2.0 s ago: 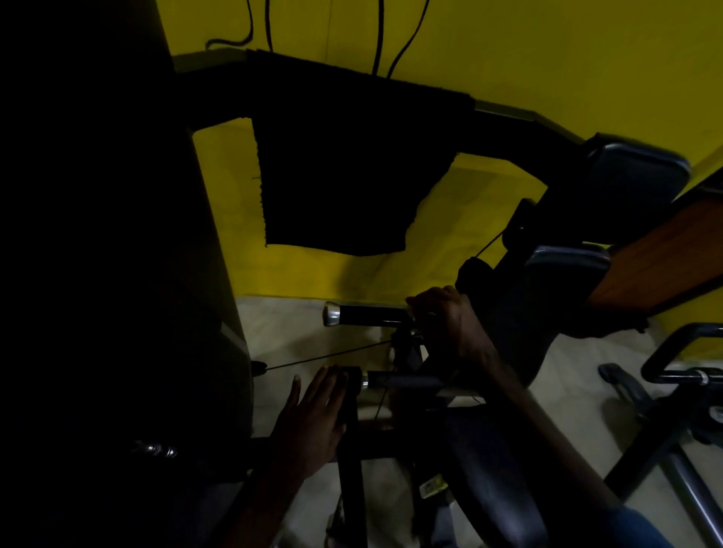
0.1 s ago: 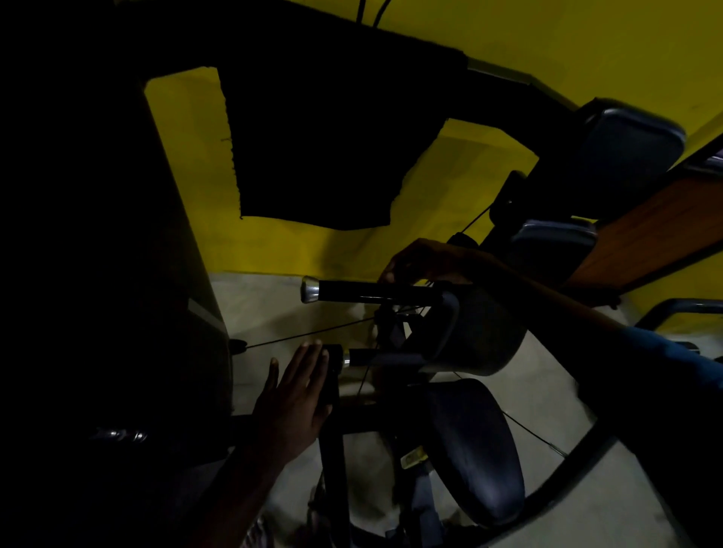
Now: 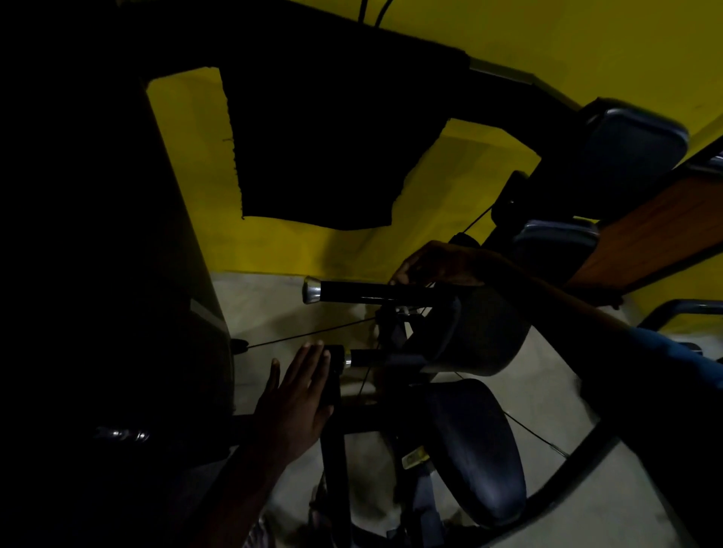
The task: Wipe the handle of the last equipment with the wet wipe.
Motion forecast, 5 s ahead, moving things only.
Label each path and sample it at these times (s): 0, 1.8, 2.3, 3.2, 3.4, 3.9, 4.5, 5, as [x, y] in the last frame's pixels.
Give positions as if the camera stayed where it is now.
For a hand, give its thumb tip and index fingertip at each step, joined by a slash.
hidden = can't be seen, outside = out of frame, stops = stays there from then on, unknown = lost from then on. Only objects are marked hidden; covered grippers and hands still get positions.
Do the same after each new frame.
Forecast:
white wet wipe: hidden hidden hidden hidden [417, 328] [370, 358] [375, 367] [379, 373]

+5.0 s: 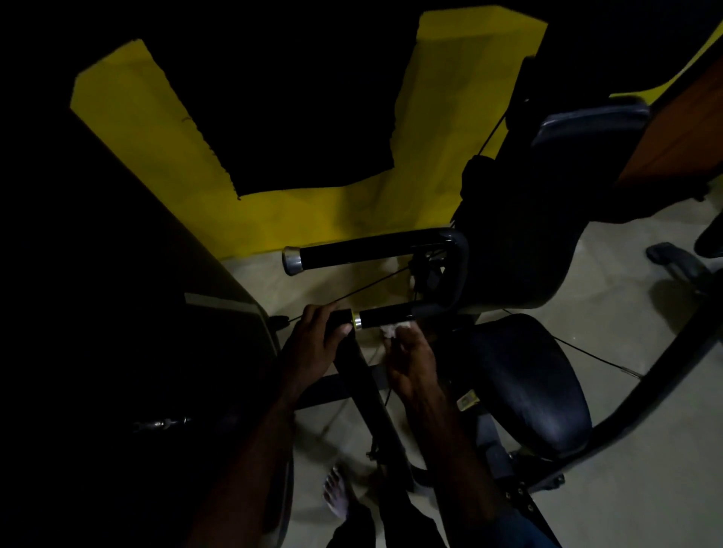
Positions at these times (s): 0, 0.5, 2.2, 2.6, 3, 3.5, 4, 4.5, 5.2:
white wet wipe: [396, 329] [413, 304] [456, 307] [441, 295] [448, 300] [458, 306] [468, 285] [436, 301] [452, 281]
right hand: [400, 331]/[403, 322] [416, 309]/[421, 308] [448, 314]/[455, 309] [434, 310]/[429, 294] unknown

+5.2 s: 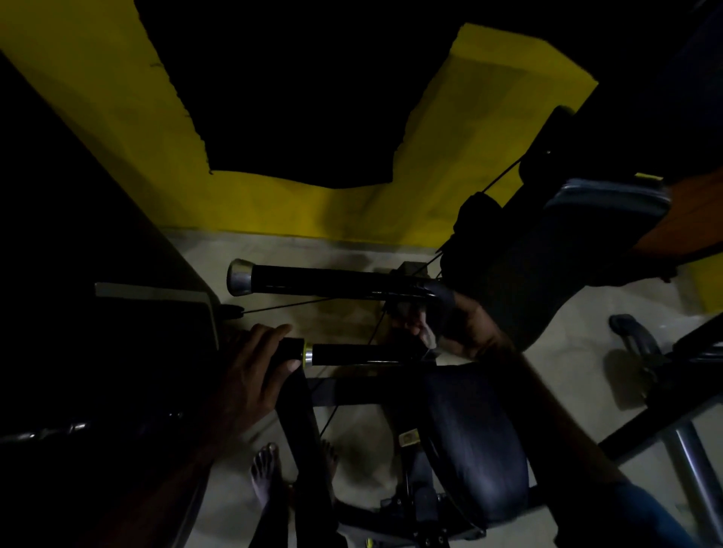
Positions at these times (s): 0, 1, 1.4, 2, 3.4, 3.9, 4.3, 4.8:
white wet wipe: [426, 333] [437, 324] [443, 320] [461, 305] [454, 304] [450, 277] [402, 260] [446, 282]

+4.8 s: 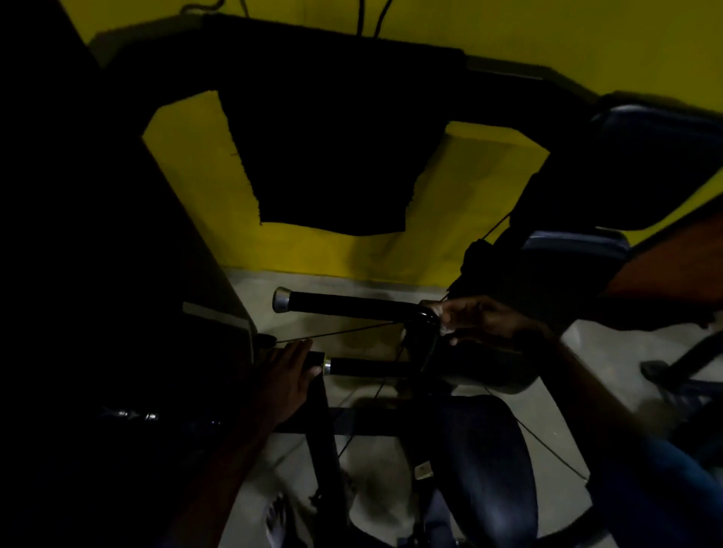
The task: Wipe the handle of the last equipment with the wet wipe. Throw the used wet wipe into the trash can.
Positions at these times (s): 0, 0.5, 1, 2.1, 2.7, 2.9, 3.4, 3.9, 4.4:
white wet wipe: [436, 310] [469, 413] outside hidden hidden hidden hidden hidden hidden
left hand: [319, 362]/[307, 350] [330, 380]/[318, 367] outside unknown
right hand: [440, 322]/[432, 319] [472, 415]/[467, 405] outside unknown

